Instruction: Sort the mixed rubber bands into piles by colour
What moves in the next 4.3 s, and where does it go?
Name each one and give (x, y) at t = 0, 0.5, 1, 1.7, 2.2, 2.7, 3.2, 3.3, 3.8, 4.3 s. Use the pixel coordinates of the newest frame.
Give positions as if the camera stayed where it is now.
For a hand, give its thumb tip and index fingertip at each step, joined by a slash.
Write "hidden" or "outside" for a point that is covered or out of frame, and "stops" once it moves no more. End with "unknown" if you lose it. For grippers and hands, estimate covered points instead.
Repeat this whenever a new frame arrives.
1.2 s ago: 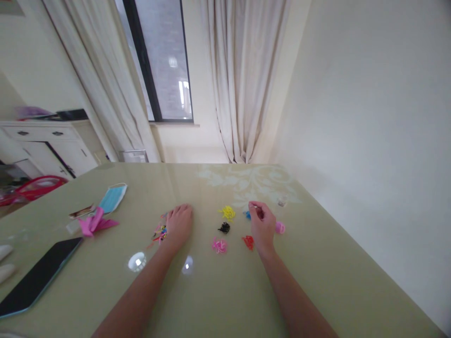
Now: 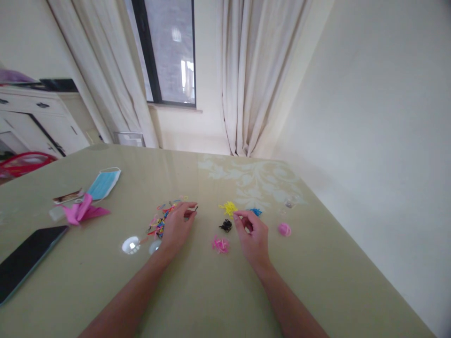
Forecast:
blue rubber band: hidden (201, 209) (222, 223) (230, 230) (256, 206) hidden hidden hidden hidden hidden
blue rubber band: hidden hidden hidden hidden hidden (207, 212) (222, 223) (222, 223) (227, 223) (228, 224)
left hand: (195, 211)/(198, 208) (202, 212)/(202, 208) (219, 227)/(220, 223) (192, 215)/(193, 211) (188, 213)/(193, 212) (203, 209)/(205, 208) (217, 221)/(218, 220) stops
right hand: (237, 215)/(233, 216) (234, 217)/(231, 217) (224, 226)/(221, 227) (229, 229)/(231, 228) (259, 204)/(258, 207) (250, 206)/(247, 210) (226, 223)/(226, 229) (225, 224)/(225, 230) (233, 222)/(231, 230) (233, 221)/(233, 229)

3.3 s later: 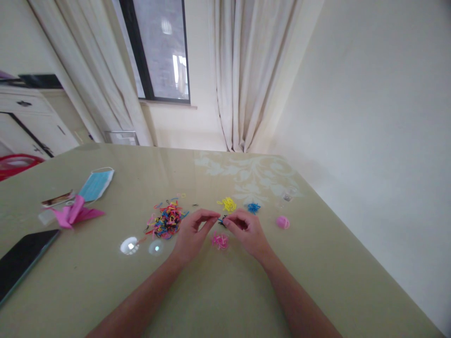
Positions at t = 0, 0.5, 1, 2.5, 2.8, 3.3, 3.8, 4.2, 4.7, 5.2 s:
blue rubber band: (221, 219) (226, 219) (227, 220) (223, 224) (248, 203) hidden hidden hidden hidden hidden
blue rubber band: hidden hidden hidden hidden hidden hidden hidden hidden (207, 207) (210, 224)
left hand: (216, 218)/(219, 217) (215, 216)/(219, 214) (215, 218)/(219, 215) (215, 220)/(220, 217) (192, 211)/(196, 208) (186, 211)/(185, 214) (188, 204)/(192, 206) (186, 206)/(194, 203) (205, 209)/(206, 208) (212, 220)/(209, 220)
right hand: (224, 220)/(225, 226) (232, 217)/(231, 226) (233, 216)/(232, 225) (227, 224)/(227, 224) (251, 201)/(250, 203) (259, 205)/(256, 206) (249, 202)/(246, 206) (243, 206)/(240, 208) (232, 212)/(229, 214) (225, 220)/(222, 224)

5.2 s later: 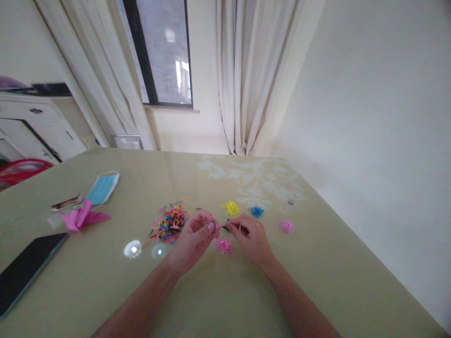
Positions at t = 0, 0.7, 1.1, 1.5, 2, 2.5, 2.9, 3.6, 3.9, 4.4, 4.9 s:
blue rubber band: (214, 228) (222, 228) (224, 228) (257, 205) hidden hidden hidden hidden hidden hidden hidden
pink rubber band: hidden hidden hidden hidden hidden (216, 222) (224, 224) (221, 232) (221, 241) hidden hidden
blue rubber band: hidden hidden hidden hidden hidden hidden hidden hidden hidden (213, 225) (224, 233)
left hand: (215, 224)/(212, 224) (220, 228)/(219, 226) (221, 227)/(222, 226) (198, 218)/(198, 215) (199, 213)/(201, 215) (217, 219)/(216, 216) (220, 222)/(220, 223) (186, 199)/(187, 200) (190, 217)/(191, 221) (212, 223)/(214, 220) (221, 230)/(221, 231)
right hand: (228, 224)/(226, 228) (223, 235)/(224, 231) (227, 231)/(224, 232) (259, 205)/(259, 207) (262, 205)/(260, 209) (241, 212)/(239, 216) (220, 233)/(223, 226) (224, 233)/(221, 236) (224, 243)/(224, 249) (222, 236)/(219, 234) (225, 238)/(223, 238)

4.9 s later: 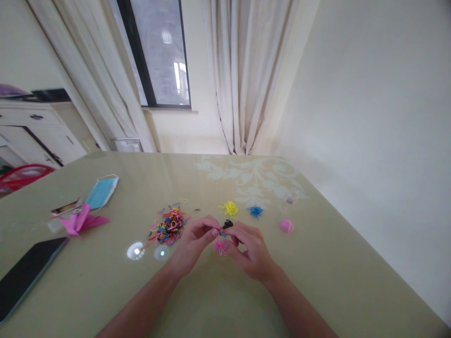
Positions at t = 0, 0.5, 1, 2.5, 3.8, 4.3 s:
blue rubber band: (222, 234) (226, 225) (259, 210) hidden hidden hidden
blue rubber band: hidden hidden hidden (196, 208) (204, 215) (223, 234)
red rubber band: hidden hidden hidden (200, 207) (211, 216) (211, 216)
left hand: (219, 231)/(219, 232) (213, 220)/(217, 220) (185, 223)/(191, 223) (194, 206)/(195, 204) (201, 212)/(197, 207) (220, 233)/(216, 227)
right hand: (223, 239)/(222, 239) (230, 226)/(227, 230) (262, 210)/(259, 210) (242, 213)/(239, 216) (229, 224)/(224, 224) (224, 235)/(222, 233)

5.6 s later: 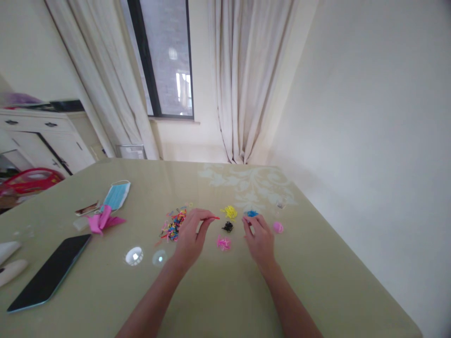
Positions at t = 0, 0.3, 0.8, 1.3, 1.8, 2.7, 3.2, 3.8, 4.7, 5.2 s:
red rubber band: (215, 218) (232, 236) (244, 242) (248, 237) hidden hidden hidden hidden hidden hidden
black rubber band: (202, 212) (202, 212) (202, 212) (202, 212) (203, 216) (221, 219) (226, 221) hidden hidden hidden
pink rubber band: hidden hidden hidden hidden hidden hidden hidden (196, 222) (216, 237) (219, 239)
left hand: (209, 218)/(213, 220) (222, 235)/(229, 234) (238, 247)/(244, 246) (196, 219)/(203, 212) (199, 216)/(202, 217) (213, 222)/(218, 222) (191, 223)/(191, 220) (193, 216)/(195, 218) (212, 234)/(213, 237) (217, 236)/(216, 241)
right hand: (245, 219)/(241, 219) (239, 233)/(233, 228) (248, 242)/(243, 250) (253, 232)/(253, 243) (253, 233)/(253, 245) (228, 220)/(224, 221) (230, 220)/(227, 224) (233, 220)/(230, 225) (223, 238)/(219, 238) (225, 239)/(222, 247)

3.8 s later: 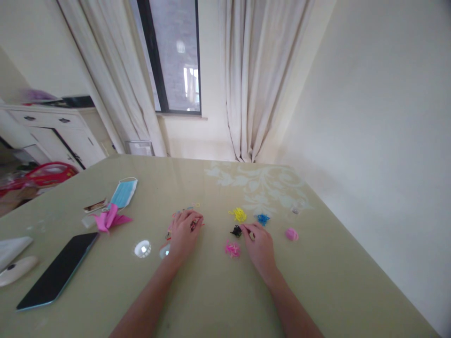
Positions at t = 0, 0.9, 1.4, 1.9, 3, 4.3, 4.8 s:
pink rubber band: (203, 223) (225, 243) (228, 246) (237, 240) hidden hidden hidden
red rubber band: hidden hidden hidden (202, 227) (216, 237) (225, 248) (225, 244)
left hand: (200, 217)/(202, 219) (220, 240)/(221, 242) (225, 242)/(224, 247) (199, 222)/(201, 221) (213, 232)/(214, 234) (221, 245)/(222, 245) (222, 244)/(220, 245)
right hand: (242, 224)/(239, 228) (232, 245)/(227, 244) (234, 246)/(230, 254) (238, 238)/(239, 246) (226, 247)/(223, 244) (226, 247)/(224, 252) unknown

